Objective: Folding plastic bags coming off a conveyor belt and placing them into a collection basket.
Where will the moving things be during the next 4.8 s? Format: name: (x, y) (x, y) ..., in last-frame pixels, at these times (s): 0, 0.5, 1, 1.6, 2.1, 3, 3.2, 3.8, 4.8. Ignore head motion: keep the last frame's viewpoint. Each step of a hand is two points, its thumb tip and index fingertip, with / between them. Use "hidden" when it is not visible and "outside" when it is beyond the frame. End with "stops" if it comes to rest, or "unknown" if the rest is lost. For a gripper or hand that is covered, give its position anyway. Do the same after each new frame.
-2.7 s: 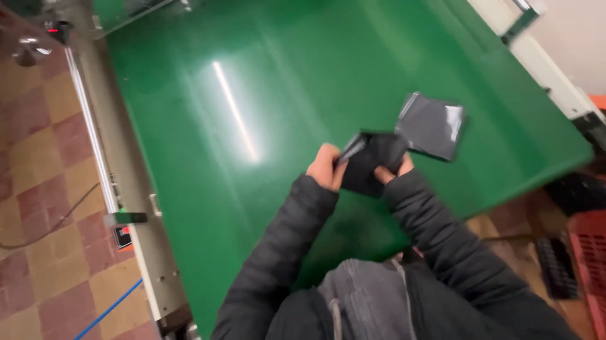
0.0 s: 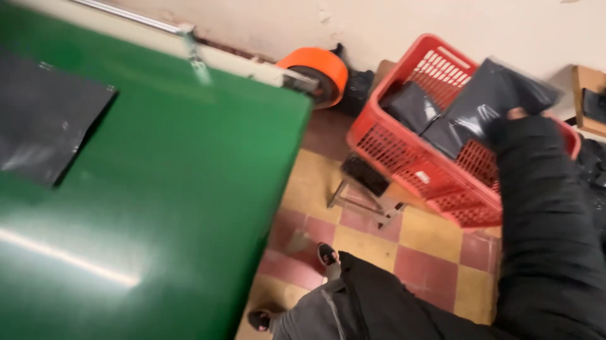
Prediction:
black plastic bag: (43, 118) (43, 118) (43, 118) (185, 259) (193, 213) (166, 241) (163, 244) (215, 212) (217, 191)

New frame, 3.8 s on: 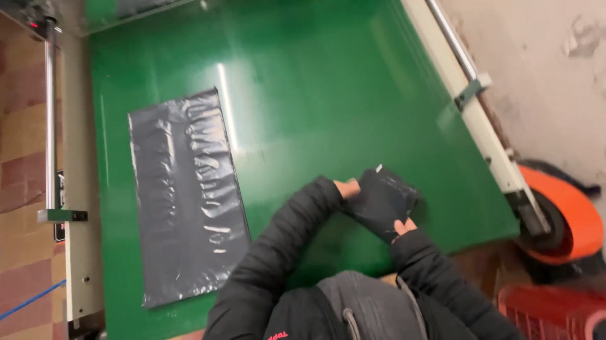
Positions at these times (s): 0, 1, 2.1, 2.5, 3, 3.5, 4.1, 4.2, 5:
black plastic bag: (383, 200) (409, 194) (409, 194) (409, 194) (409, 194) (409, 194) (409, 194) (408, 192) (528, 248)
black plastic bag: (187, 196) (172, 203) (240, 186) (233, 196) (241, 206) (288, 221) (373, 211) (394, 202) (558, 255)
left hand: (358, 187)/(356, 193) (240, 266)/(236, 249) (198, 157)/(192, 154) (203, 185)/(240, 182) (222, 238)/(212, 223) (274, 231)/(276, 227) (351, 202)/(339, 194) (371, 189)/(357, 181) (527, 234)/(544, 236)
right hand: (393, 222)/(387, 213) (249, 255)/(240, 226) (273, 143)/(277, 129) (279, 182)/(273, 177) (293, 214)/(286, 207) (306, 252)/(304, 241) (380, 218)/(396, 197) (398, 209)/(416, 189) (538, 251)/(540, 225)

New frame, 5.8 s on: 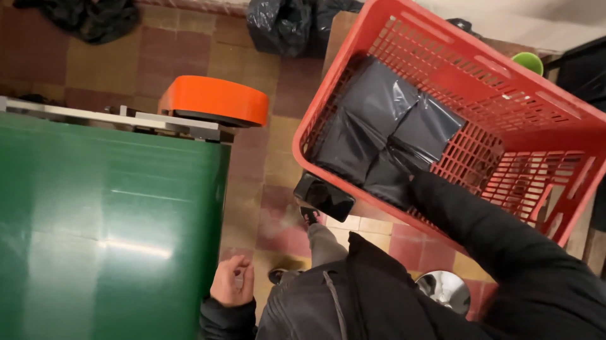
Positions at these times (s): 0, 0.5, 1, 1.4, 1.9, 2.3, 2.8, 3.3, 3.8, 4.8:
black plastic bag: hidden hidden outside outside outside outside outside outside (96, 316) outside
left hand: (249, 266)/(240, 257) (251, 282)/(244, 277) outside outside outside/(189, 337) (218, 314)/(181, 307) (208, 297)/(186, 303) outside (96, 309)/(98, 307) (166, 333)/(148, 333)
right hand: (484, 124)/(488, 119) (348, 176)/(346, 172) (233, 257)/(229, 254) (223, 233)/(217, 222) (196, 208)/(192, 187) (202, 192)/(206, 176) (198, 217)/(199, 198) (221, 235)/(202, 234) (128, 219)/(122, 204) (201, 244)/(185, 247)

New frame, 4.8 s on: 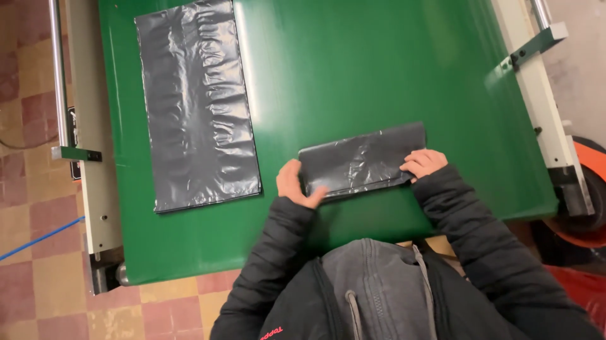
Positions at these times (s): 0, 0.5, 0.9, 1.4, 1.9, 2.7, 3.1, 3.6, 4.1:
black plastic bag: (362, 162) (387, 171) (394, 173) (412, 148) stops
black plastic bag: (197, 104) (197, 104) (197, 104) (188, 100) (213, 109) (272, 118) (275, 120) (265, 148) (272, 149)
left hand: (318, 184)/(304, 163) (373, 178)/(369, 184) (366, 156)/(358, 158) (272, 184)/(250, 163) (241, 198)/(235, 187) (201, 81)/(197, 81) (219, 96)/(223, 95) (196, 146)/(213, 137) (248, 192)/(249, 187)
right hand: (409, 181)/(402, 167) (377, 216)/(366, 207) (412, 184)/(405, 180) (345, 170)/(345, 156) (268, 186)/(262, 181) (273, 54)/(280, 49) (277, 69)/(283, 57) (290, 159)/(280, 155) (259, 197)/(244, 180)

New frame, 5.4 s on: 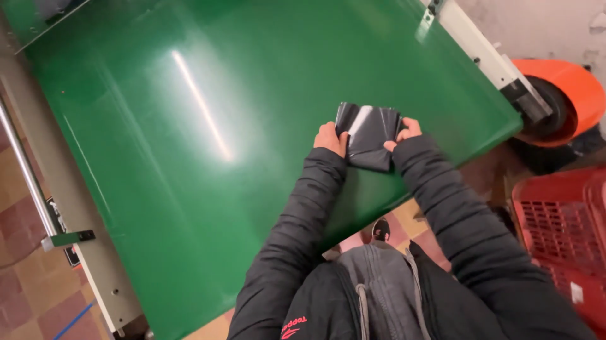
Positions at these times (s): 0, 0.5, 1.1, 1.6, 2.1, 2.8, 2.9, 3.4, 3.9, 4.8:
black plastic bag: (369, 134) (392, 141) outside outside hidden hidden hidden hidden hidden hidden
black plastic bag: (369, 138) (390, 134) outside outside (575, 241) hidden hidden hidden hidden hidden
black plastic bag: hidden outside outside outside outside outside (326, 81) (314, 67) (332, 126) (329, 121)
left hand: (346, 130)/(333, 122) (381, 144)/(380, 135) (413, 182)/(414, 162) (412, 190)/(413, 188) (397, 206)/(397, 199) (361, 234)/(347, 230) (364, 232)/(348, 229) (357, 177)/(335, 158) (334, 192)/(332, 186) (300, 109)/(286, 104)
right hand: (385, 141)/(399, 128) (401, 132)/(407, 94) outside outside outside (401, 125)/(420, 108) (402, 122)/(419, 107) (395, 93)/(407, 72) (439, 148)/(420, 137) (326, 72)/(326, 57)

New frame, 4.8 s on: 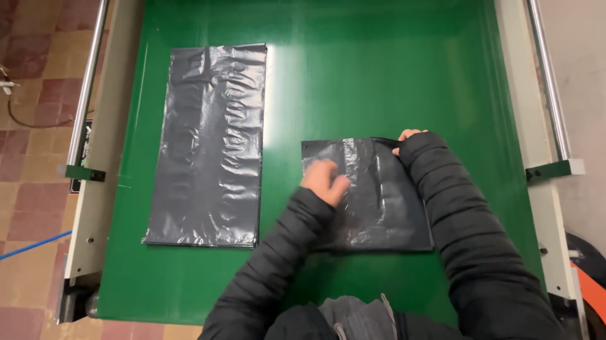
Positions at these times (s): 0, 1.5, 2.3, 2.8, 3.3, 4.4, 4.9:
black plastic bag: (367, 195) (385, 249) (406, 236) stops
black plastic bag: (210, 144) (210, 144) (218, 137) (230, 154) (273, 196) (282, 210) (291, 218)
left hand: (345, 180)/(335, 165) (362, 235)/(351, 231) (246, 224)/(244, 212) (222, 251)/(223, 240) (211, 182)/(212, 174) (208, 187)/(234, 184) (249, 255)/(248, 252)
right hand: (394, 149)/(404, 135) (407, 249)/(396, 239) (267, 215)/(268, 191) (284, 227)/(276, 220) (320, 197)/(319, 181) (315, 239)/(306, 231) (272, 266)/(260, 243)

